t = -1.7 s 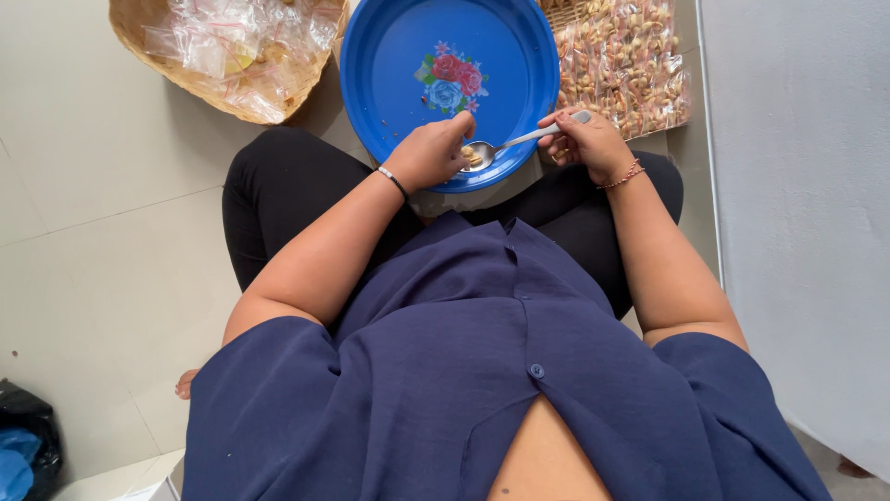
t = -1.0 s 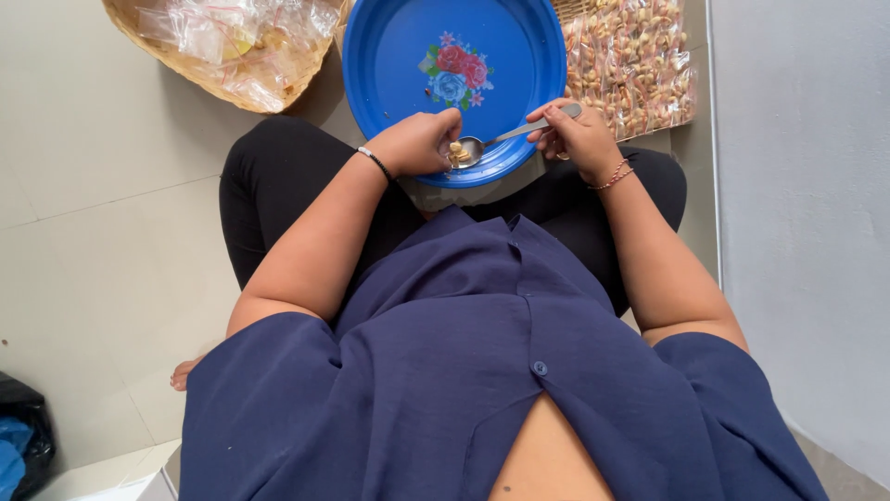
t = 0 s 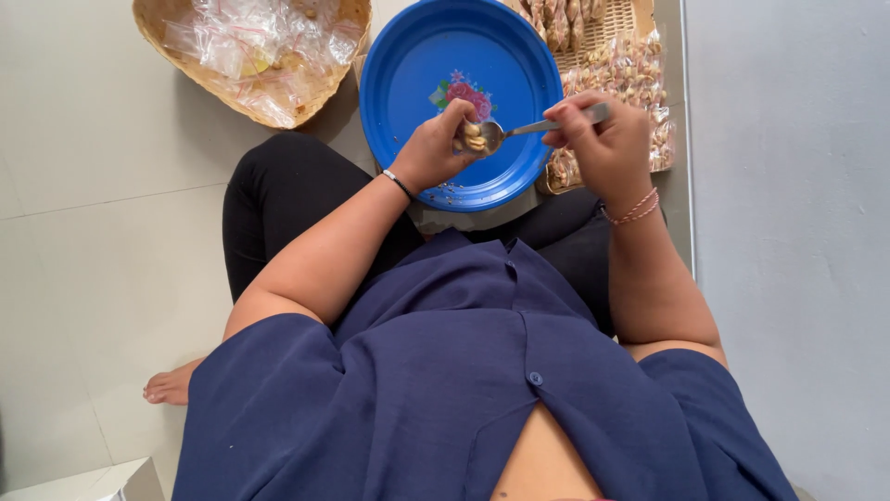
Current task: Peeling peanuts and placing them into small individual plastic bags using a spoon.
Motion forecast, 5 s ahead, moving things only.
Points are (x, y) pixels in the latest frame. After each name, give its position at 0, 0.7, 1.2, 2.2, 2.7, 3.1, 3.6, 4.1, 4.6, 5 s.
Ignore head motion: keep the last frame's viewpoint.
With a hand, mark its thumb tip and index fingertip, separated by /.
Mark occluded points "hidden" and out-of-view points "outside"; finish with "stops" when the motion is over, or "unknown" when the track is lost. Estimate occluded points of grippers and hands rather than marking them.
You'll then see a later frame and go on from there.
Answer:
metal spoon: (535, 127) (547, 114) (531, 135) (525, 122) (525, 122) (525, 122) (509, 149) (491, 178) stops
small bag of peanuts: (470, 136) (443, 122) (434, 122) (447, 139) (445, 119) (451, 110) (425, 85) (418, 80) (406, 37) (422, 42)
left hand: (477, 155)/(470, 120) (464, 134)/(454, 99) (450, 143)/(458, 85) (464, 160)/(464, 115) (456, 140)/(453, 118) (460, 132)/(453, 113) (427, 104)/(422, 84) (425, 99)/(415, 75) (415, 60)/(399, 46) (418, 60)/(390, 17)
right hand: (560, 107)/(552, 113) (607, 95)/(589, 102) (567, 127)/(572, 123) (460, 146)/(464, 145) (464, 114)/(474, 95) (469, 103)/(474, 79) (490, 155)/(496, 149) (481, 177)/(488, 175) (572, 105)/(577, 103) (562, 105)/(563, 106)

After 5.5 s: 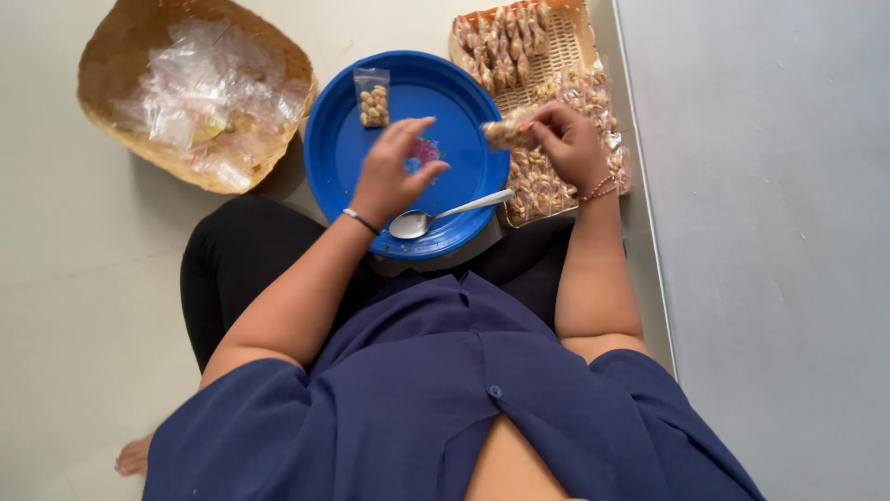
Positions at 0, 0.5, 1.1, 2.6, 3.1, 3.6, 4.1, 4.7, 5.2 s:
small bag of peanuts: (509, 132) (441, 150) (400, 102) (386, 71) stops
small bag of peanuts: hidden hidden hidden (442, 131) (440, 131) (417, 65) (417, 62) (398, 65) (398, 65)
small bag of peanuts: hidden hidden hidden hidden hidden hidden (513, 90) (501, 68) (440, 119)
left hand: (447, 165)/(434, 120) (434, 169)/(427, 152) (400, 153)/(389, 119) (473, 135)/(457, 120) (457, 149)/(447, 133) (422, 84)/(411, 70) (429, 77)/(402, 64) (461, 105)/(439, 54) (465, 134)/(454, 110)
right hand: (532, 124)/(527, 122) (443, 158)/(446, 143) (406, 96)/(402, 67) (458, 126)/(461, 124) (454, 129)/(455, 113) (526, 94)/(528, 95) (521, 93)/(524, 99) (518, 66)/(519, 67) (448, 115)/(452, 114)

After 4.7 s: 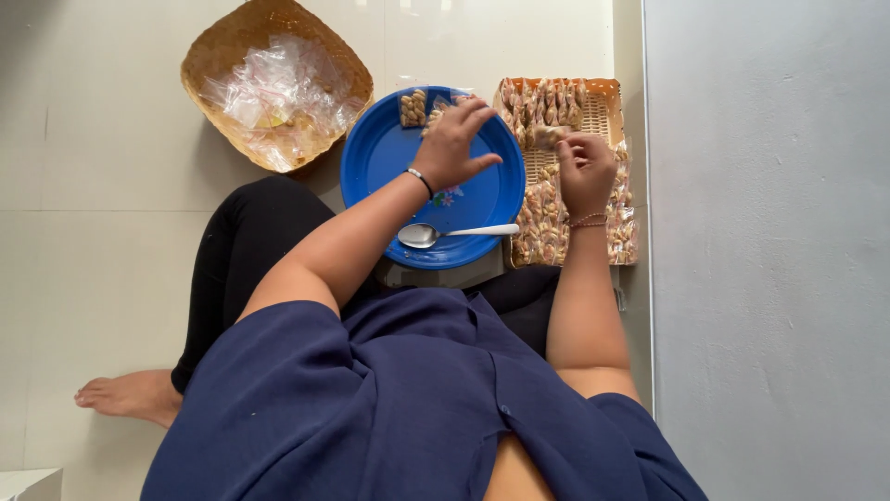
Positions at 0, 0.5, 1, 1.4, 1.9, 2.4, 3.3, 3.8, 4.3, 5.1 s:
small bag of peanuts: (438, 111) (438, 111) (438, 111) (438, 111) (404, 107) (396, 90) stops
small bag of peanuts: (549, 138) (482, 166) (484, 157) (476, 148) (433, 114) (422, 115) stops
small bag of peanuts: hidden hidden hidden hidden hidden hidden (499, 162) (428, 174) (423, 171) (379, 102)
left hand: (502, 161)/(495, 111) (499, 187)/(494, 163) (482, 175)/(477, 164) (445, 155)/(436, 141) (404, 130)/(402, 123) (402, 137)/(398, 122) (431, 169)/(430, 131) (433, 187)/(438, 163) (428, 186)/(435, 160) (390, 121)/(377, 110)
right hand: (563, 141)/(564, 142) (489, 166)/(493, 166) (500, 162)/(506, 152) (495, 153)/(499, 142) (466, 121)/(470, 103) (527, 186)/(529, 184) (519, 164)/(519, 167) (427, 180)/(437, 167) (421, 180)/(425, 173) (504, 173)/(502, 169)

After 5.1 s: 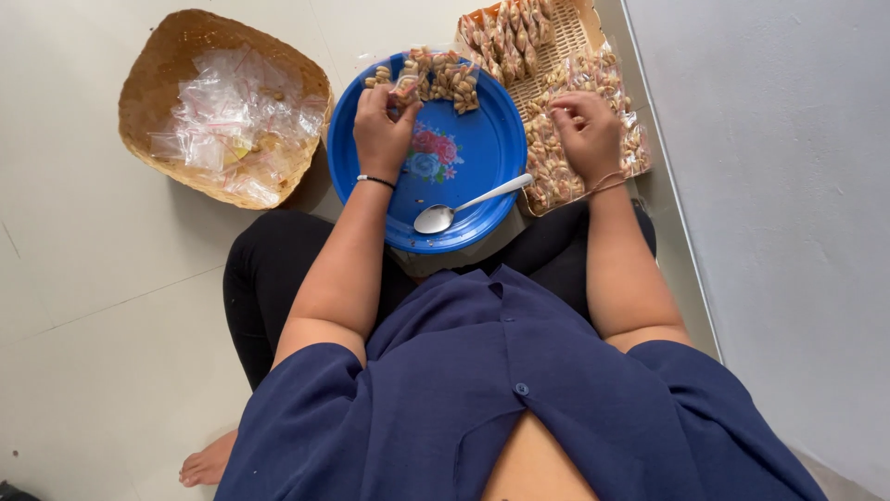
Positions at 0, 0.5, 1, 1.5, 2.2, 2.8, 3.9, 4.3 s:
small bag of peanuts: (403, 89) (392, 84) (384, 80) (390, 79) (390, 79) (390, 79) hidden hidden
small bag of peanuts: hidden hidden hidden (557, 101) (477, 144) (463, 132) (417, 95) (420, 94)
left hand: (418, 104)/(401, 98) (403, 99)/(390, 86) (399, 93)/(367, 67) (471, 131)/(453, 91) (481, 153)/(470, 151) (474, 147)/(470, 134) (421, 110)/(401, 78) (429, 115)/(419, 87)
right hand: (555, 108)/(553, 106) (546, 142)/(548, 140) (536, 140)/(541, 146) (579, 99)/(578, 108) (482, 154)/(488, 130) (503, 130)/(502, 121) (549, 145)/(548, 149) (567, 119)/(566, 122)

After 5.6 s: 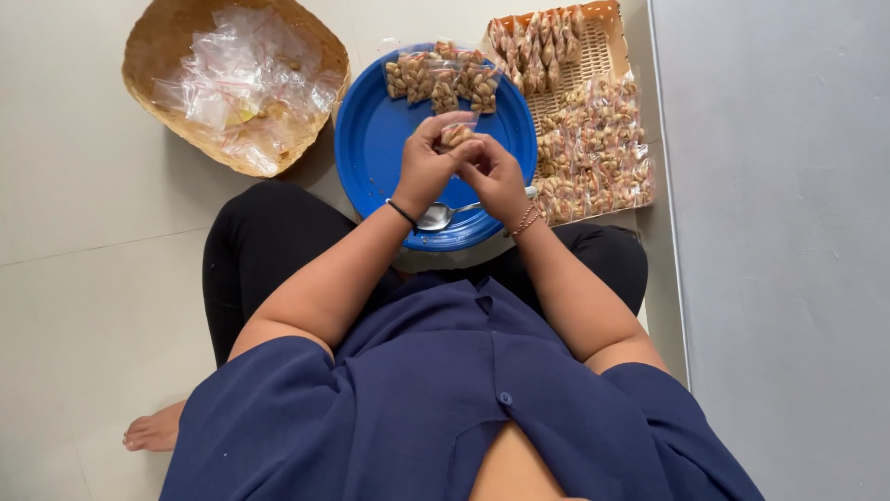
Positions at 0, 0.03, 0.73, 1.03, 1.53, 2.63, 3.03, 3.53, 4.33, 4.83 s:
small bag of peanuts: (458, 132) (456, 135) (445, 152) (447, 152) (462, 134) (378, 80) (383, 82) (390, 85) (390, 85) hidden
small bag of peanuts: hidden hidden hidden hidden hidden hidden (558, 86) (458, 133) (457, 126) (405, 89)
left hand: (485, 148)/(471, 115) (491, 151)/(475, 113) (488, 163)/(467, 160) (486, 164)/(467, 156) (483, 152)/(473, 126) (396, 91)/(367, 48) (428, 109)/(412, 73) (484, 141)/(472, 108) (454, 136)/(453, 120) (400, 96)/(396, 67)
right hand: (458, 161)/(457, 146) (461, 160)/(459, 147) (456, 174)/(450, 164) (455, 172)/(453, 170) (460, 148)/(466, 155) (523, 125)/(523, 116) (562, 85)/(565, 75) (462, 142)/(470, 125) (472, 143)/(484, 111) (561, 148)/(564, 150)

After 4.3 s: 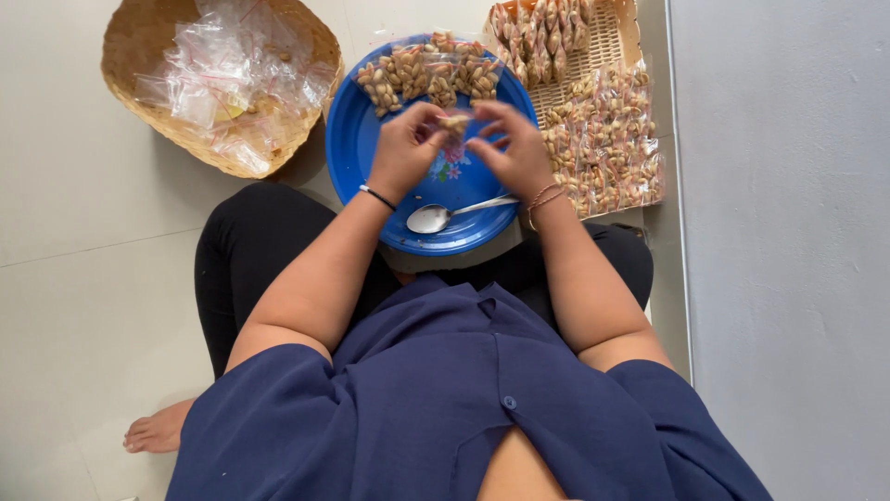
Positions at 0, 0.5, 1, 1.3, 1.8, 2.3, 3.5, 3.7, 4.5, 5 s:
small bag of peanuts: (451, 125) (396, 90) (397, 96) stops
small bag of peanuts: hidden hidden hidden (589, 95) (469, 145) (450, 126) (429, 93) stops
left hand: (448, 135)/(447, 120) (391, 96)/(385, 67) (392, 98)/(382, 61) (408, 91)/(400, 72) (482, 155)/(480, 115) (473, 137)/(454, 119) (459, 139)/(431, 95) (463, 144)/(443, 98) (460, 153)/(458, 129) (464, 162)/(462, 136)
right hand: (467, 142)/(478, 109) (556, 142)/(560, 143) (556, 141)/(559, 146) (602, 99)/(600, 106) (474, 147)/(481, 148) (457, 142)/(459, 132) (433, 114)/(442, 103) (510, 92)/(511, 87) (520, 154)/(525, 154) (564, 135)/(562, 136)

